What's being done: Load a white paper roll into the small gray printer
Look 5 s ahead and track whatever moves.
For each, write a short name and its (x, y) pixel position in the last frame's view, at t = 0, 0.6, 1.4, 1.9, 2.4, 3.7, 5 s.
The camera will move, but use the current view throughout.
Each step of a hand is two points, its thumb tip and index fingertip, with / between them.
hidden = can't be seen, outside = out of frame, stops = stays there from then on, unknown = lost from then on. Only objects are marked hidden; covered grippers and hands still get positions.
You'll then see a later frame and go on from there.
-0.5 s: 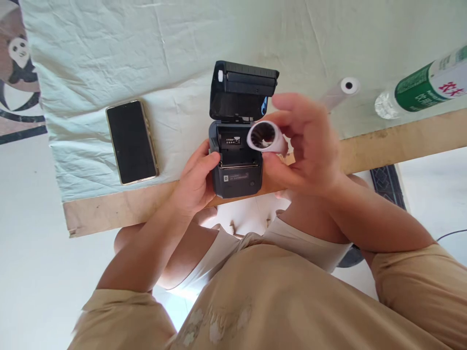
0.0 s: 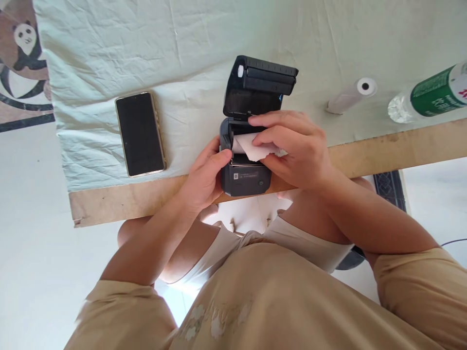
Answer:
small gray printer: (247, 148) (250, 138) (247, 156) (245, 152) (254, 157) (256, 152) (257, 142)
white paper roll with wide black core: (250, 145) (250, 161) (249, 191) (247, 186) (259, 189) (260, 186) (256, 184)
black smartphone: (141, 133) (141, 133) (141, 133) (141, 133) (141, 133) (169, 133) (157, 160)
left hand: (235, 143)/(238, 139) (252, 171)/(233, 133) (247, 166)/(240, 145) (246, 159)/(236, 145) (222, 172)/(238, 148) (184, 153)/(178, 128) (216, 128)/(246, 136)
right hand: (269, 144)/(258, 146) (290, 140)/(290, 110) (254, 180)/(246, 130) (252, 171)/(245, 126) (266, 176)/(250, 127) (264, 169)/(256, 122) (268, 160)/(260, 110)

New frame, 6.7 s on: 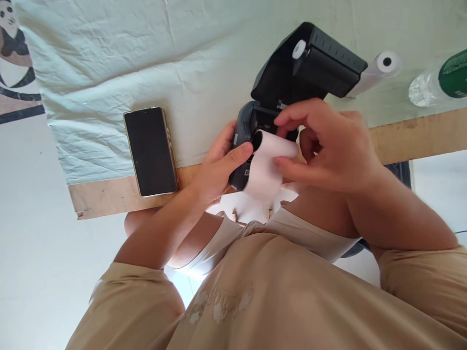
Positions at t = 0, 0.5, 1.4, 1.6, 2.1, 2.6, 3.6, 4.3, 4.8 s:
small gray printer: (267, 119) (243, 116) (245, 116) (246, 116) (245, 117) (252, 116) (257, 119) (251, 117) (254, 123)
white paper roll with wide black core: (274, 151) (324, 99) (309, 106) stops
white paper roll with narrow core: (376, 72) (376, 72) (369, 72) (369, 72) (373, 66) (289, 121) (260, 129) (252, 136) (257, 144)
left hand: (250, 132)/(257, 128) (208, 114)/(237, 122) (211, 114)/(238, 127) (212, 112)/(241, 124) (211, 112)/(240, 123) (234, 120)/(243, 123) (242, 126)/(246, 124) (246, 142)/(237, 123) (252, 173)/(239, 120)
right hand: (274, 164)/(268, 134) (298, 109)/(310, 105) (349, 93)/(372, 55) (345, 96)/(361, 59) (380, 70)/(384, 44) (274, 139)/(281, 119) (277, 129)/(271, 140) (279, 150)/(274, 135) (290, 119)/(288, 110)

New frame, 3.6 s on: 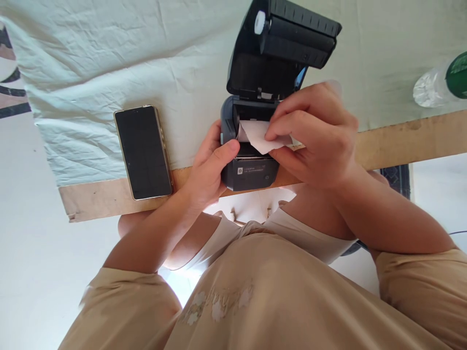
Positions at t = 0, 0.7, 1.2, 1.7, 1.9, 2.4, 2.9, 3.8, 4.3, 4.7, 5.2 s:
small gray printer: (254, 121) (248, 119) (251, 126) (247, 130) (241, 131) (232, 135) (237, 139) (239, 139) (248, 128) (254, 129) (241, 127)
white paper roll with narrow core: (257, 133) (248, 141) (252, 151) (251, 170) (244, 177) (230, 182) (235, 188) (231, 185) (243, 153) (253, 156) (325, 103)
left hand: (237, 129)/(242, 125) (243, 145)/(233, 124) (248, 179)/(235, 122) (246, 168)/(231, 119) (220, 143)/(223, 115) (216, 143)/(223, 125) (229, 150)/(228, 127) (175, 122)/(221, 140) (210, 134)/(233, 116) (223, 150)/(247, 116) (212, 127)/(231, 115)
right hand: (275, 132)/(269, 143) (277, 156)/(271, 140) (289, 122)/(286, 113) (275, 134)/(273, 143) (273, 144)/(261, 152) (267, 161)/(259, 140) (256, 163)/(261, 113) (256, 173)/(255, 117) (296, 135)/(292, 133) (266, 147)/(262, 136) unknown

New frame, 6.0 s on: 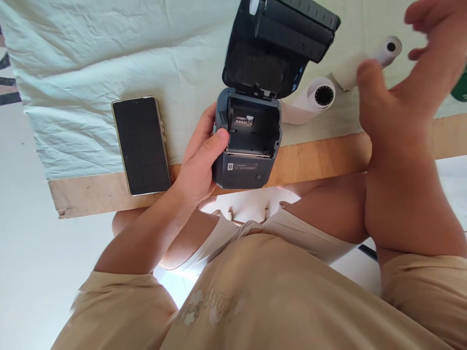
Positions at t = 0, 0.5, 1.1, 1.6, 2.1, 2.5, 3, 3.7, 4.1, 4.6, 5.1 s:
small gray printer: (249, 117) (251, 117) (250, 117) (251, 116) (251, 117) (251, 117) (251, 117) (250, 117) (248, 116) (251, 117) (251, 134)
white paper roll with wide black core: (312, 100) (306, 103) (324, 96) (312, 101) (312, 106) (327, 94) (304, 103) (251, 133) (249, 139) (253, 146) (254, 175)
left hand: (222, 115)/(237, 110) (221, 118)/(237, 108) (219, 113)/(234, 109) (224, 113)/(235, 109) (218, 117)/(236, 108) (224, 116)/(237, 106) (226, 115)/(238, 107) (213, 122)/(231, 109) (246, 158)/(222, 93) (245, 173)/(219, 93) (243, 176)/(227, 97)
right hand: (360, 77)/(381, 29) (293, 117)/(290, 86) (313, 104)/(327, 70) (319, 92)/(311, 74) (314, 95)/(305, 78) (319, 113)/(337, 42) (287, 130)/(301, 66) (271, 135)/(262, 140) (256, 164)/(253, 151) (294, 120)/(323, 28) (261, 159)/(258, 99)

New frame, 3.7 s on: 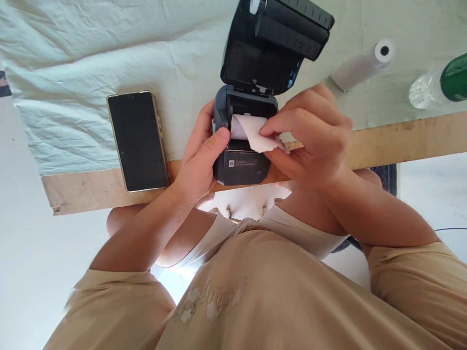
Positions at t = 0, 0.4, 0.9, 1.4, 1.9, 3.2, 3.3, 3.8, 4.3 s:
small gray printer: (247, 113) (245, 113) (248, 113) (248, 130) (247, 130) (250, 116) (251, 116) (259, 120) (250, 119)
white paper roll with wide black core: (248, 129) (246, 136) (250, 142) (251, 171) (246, 172) (250, 133) (251, 132) (259, 143) (330, 100)
left hand: (210, 118)/(228, 105) (243, 154)/(219, 89) (242, 170)/(216, 88) (239, 171)/(224, 93) (239, 145)/(233, 110) (223, 118)/(236, 105) (228, 121)/(238, 106) (237, 130)/(250, 109) (219, 115)/(236, 118)
right hand: (268, 132)/(259, 137) (253, 160)/(250, 147) (290, 116)/(319, 24) (258, 155)/(255, 95) (251, 159)/(250, 98) (285, 121)/(288, 104) (279, 125)/(280, 111) (263, 148)/(249, 118) (332, 73)/(301, 98)

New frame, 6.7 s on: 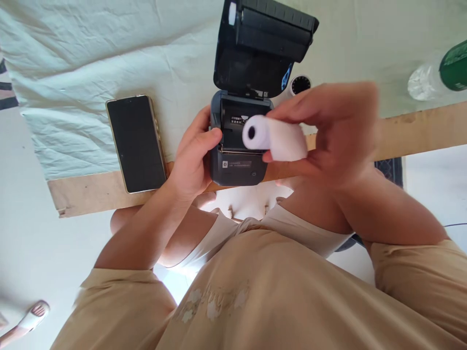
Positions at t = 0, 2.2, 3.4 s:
small gray printer: (242, 117) (240, 131) (240, 129)
white paper roll with narrow core: (274, 136) (239, 174) (236, 171)
left hand: (213, 116)/(231, 114) (233, 156)/(226, 108) (204, 113)/(222, 111)

